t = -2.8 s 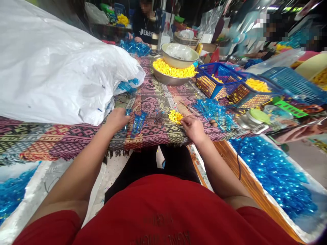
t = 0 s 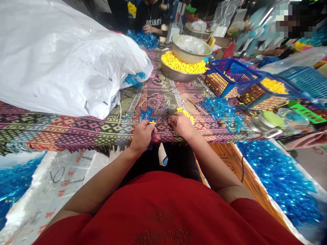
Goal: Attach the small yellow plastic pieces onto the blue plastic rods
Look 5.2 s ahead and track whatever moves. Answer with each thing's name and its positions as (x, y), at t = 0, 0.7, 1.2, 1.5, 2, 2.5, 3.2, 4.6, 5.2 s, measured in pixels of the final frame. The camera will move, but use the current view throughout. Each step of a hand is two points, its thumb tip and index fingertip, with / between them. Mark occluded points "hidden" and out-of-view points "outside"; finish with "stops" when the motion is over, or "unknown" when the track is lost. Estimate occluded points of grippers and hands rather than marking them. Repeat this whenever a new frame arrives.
translucent blue plastic rod: (151, 136) (151, 136) (152, 136) (151, 136) (156, 142) (160, 131) (163, 135) (160, 140) (163, 138)
small yellow plastic piece: (153, 123) (153, 123) (153, 123) (152, 123) (159, 128) (161, 131) (163, 137) (163, 136) (165, 135)
left hand: (155, 126)/(155, 129) (155, 125)/(155, 129) (155, 126)/(155, 128) (155, 126)/(155, 128) (161, 132)/(162, 134) (160, 134)/(161, 138) (163, 140)/(162, 145) (163, 140)/(164, 142) (164, 141)/(166, 143)
right hand: (170, 121)/(170, 123) (173, 124)/(172, 127) (171, 128)/(169, 130) (168, 128)/(168, 131) (166, 129)/(166, 131) (166, 133)/(163, 132) (168, 137)/(166, 136) (170, 135)/(164, 134) (172, 136)/(167, 133)

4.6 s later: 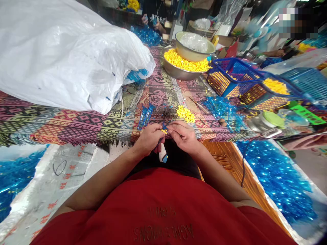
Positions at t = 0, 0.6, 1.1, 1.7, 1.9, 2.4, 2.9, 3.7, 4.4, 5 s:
translucent blue plastic rod: (161, 135) (164, 134) (165, 138) (167, 141) (168, 141) (169, 142) stops
small yellow plastic piece: (165, 131) (167, 131) (167, 131) (169, 130) (170, 130) (171, 132) (173, 130) (175, 130) (174, 132) (173, 132)
left hand: (165, 136)/(166, 138) (165, 136)/(167, 138) (167, 137)/(170, 139) (169, 135)/(171, 137) (170, 136)/(172, 137) (172, 135)/(175, 139) (172, 134)/(174, 137) (177, 136)/(179, 133) (176, 137)/(179, 137) (175, 136)/(177, 138)
right hand: (171, 131)/(165, 130) (173, 132)/(168, 129) (174, 130)/(167, 127) (174, 133)/(172, 137) (174, 133)/(174, 137) (177, 133)/(174, 130) (177, 132)/(173, 130) (177, 131)/(177, 132) (176, 132)/(176, 134) (178, 134)/(174, 136)

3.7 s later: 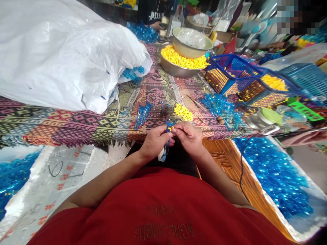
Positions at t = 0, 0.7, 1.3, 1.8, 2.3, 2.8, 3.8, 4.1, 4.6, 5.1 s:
left hand: (174, 134)/(176, 132) (173, 136)/(176, 135) (172, 135)/(173, 137) (169, 134)/(171, 135) (170, 136)/(173, 139) (170, 134)/(172, 135) (171, 134)/(173, 135) (170, 134)/(171, 136) (169, 134)/(170, 136) (174, 138)/(174, 134)

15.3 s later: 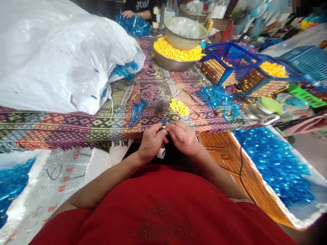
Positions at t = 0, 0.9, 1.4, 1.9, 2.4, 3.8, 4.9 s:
translucent blue plastic rod: (163, 136) (160, 130) (157, 137) (157, 136) (149, 130) (153, 135) (156, 136)
small yellow plastic piece: (164, 127) hidden hidden (160, 123) (152, 116) (155, 122) (156, 122)
translucent blue plastic rod: hidden hidden hidden hidden hidden (194, 102) (177, 127)
left hand: (166, 131)/(168, 133) (162, 137)/(165, 133) (162, 130)/(164, 129) (163, 128)/(163, 126) (155, 119)/(155, 121) (157, 126)/(155, 124) (160, 125)/(159, 124)
right hand: (170, 131)/(162, 126) (163, 128)/(158, 127) (161, 128)/(157, 125) (168, 124)/(162, 123) (192, 103)/(188, 103) (193, 107)/(194, 106) (171, 120)/(172, 114)

